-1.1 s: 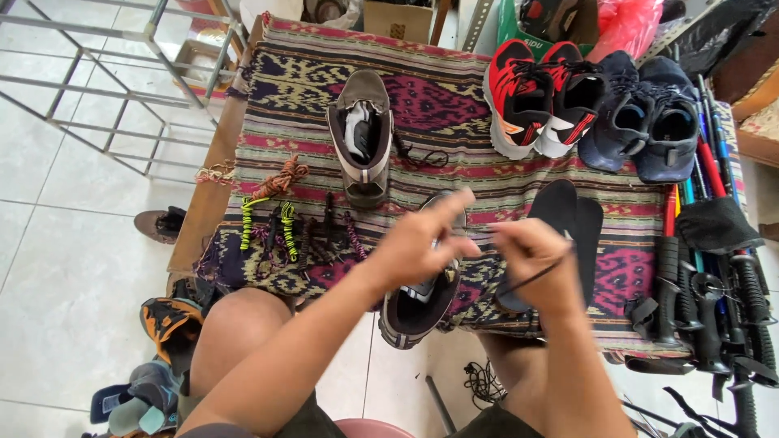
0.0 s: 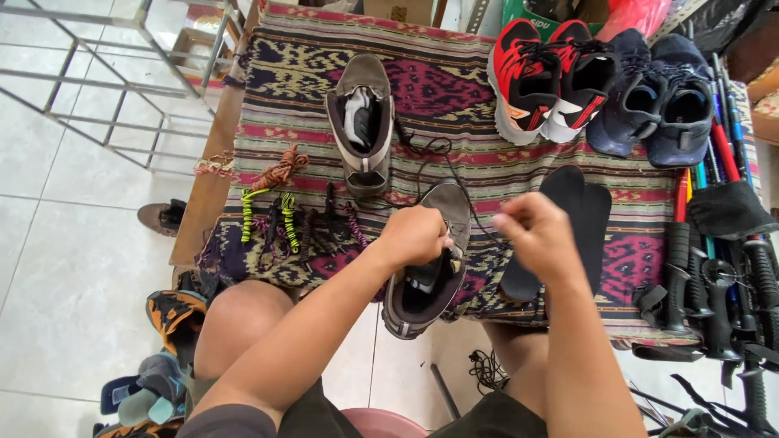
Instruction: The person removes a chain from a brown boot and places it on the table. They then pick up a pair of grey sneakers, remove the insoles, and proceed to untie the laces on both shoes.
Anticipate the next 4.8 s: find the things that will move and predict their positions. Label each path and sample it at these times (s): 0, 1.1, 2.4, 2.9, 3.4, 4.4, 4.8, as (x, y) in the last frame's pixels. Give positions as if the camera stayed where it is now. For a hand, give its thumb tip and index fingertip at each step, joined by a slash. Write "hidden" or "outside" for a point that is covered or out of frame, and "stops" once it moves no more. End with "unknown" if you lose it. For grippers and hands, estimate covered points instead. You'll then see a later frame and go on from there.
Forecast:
black shoelace: (475, 217) (457, 200) (449, 186) (464, 203) (464, 206) (462, 219) (453, 207)
left hand: (449, 237)/(439, 244) (445, 233)/(449, 233) (435, 186)/(443, 157) (473, 211)/(472, 201) (463, 191)/(462, 177) (461, 246)/(457, 250) (464, 253)/(456, 260)
right hand: (499, 218)/(504, 212) (457, 226)/(454, 224) (459, 204)/(459, 196) (462, 207)/(469, 210) (448, 229)/(457, 239) (476, 204)/(484, 210) (456, 180)/(471, 162)

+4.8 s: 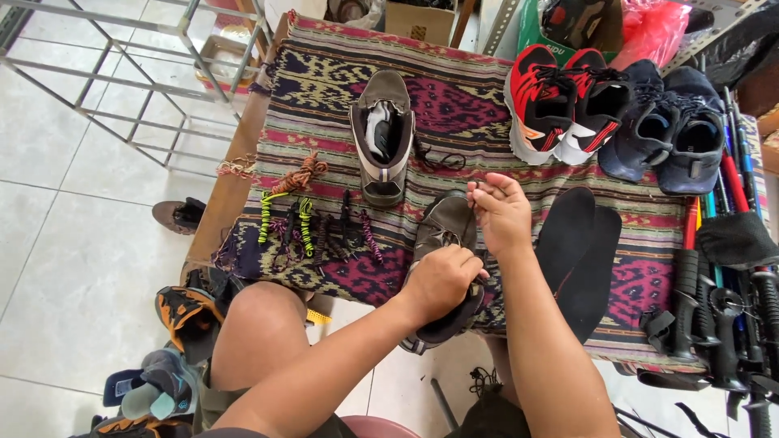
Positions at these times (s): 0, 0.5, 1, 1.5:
black shoelace: (469, 221) (454, 214) (455, 234) (476, 248)
left hand: (480, 267)/(471, 273) (485, 271)/(476, 278) (462, 219)/(471, 230) (465, 268)/(439, 230)
right hand: (473, 195)/(488, 179) (464, 204)/(461, 192) (455, 251)/(455, 238) (499, 233)/(490, 245)

